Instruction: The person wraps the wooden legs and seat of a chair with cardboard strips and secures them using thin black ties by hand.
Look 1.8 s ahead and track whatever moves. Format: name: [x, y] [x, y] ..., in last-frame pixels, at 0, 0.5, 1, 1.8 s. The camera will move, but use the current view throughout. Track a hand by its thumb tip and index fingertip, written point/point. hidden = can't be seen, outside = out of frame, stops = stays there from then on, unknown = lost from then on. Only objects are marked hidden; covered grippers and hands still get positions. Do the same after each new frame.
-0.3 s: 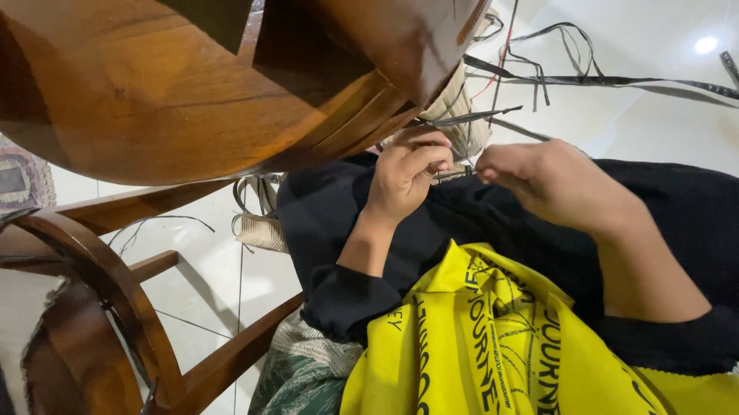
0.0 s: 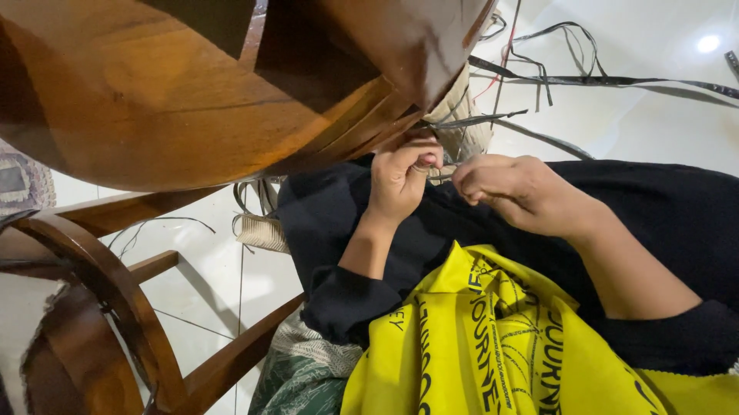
thin black tie: [445, 176] [458, 119] [474, 117] [451, 129]
left hand: [431, 151]/[439, 166] [411, 144]/[432, 152] [434, 143]/[452, 139] [434, 127]/[445, 133]
right hand: [483, 183]/[481, 207] [502, 102]/[492, 115] [500, 126]/[500, 141] [450, 146]/[467, 141]

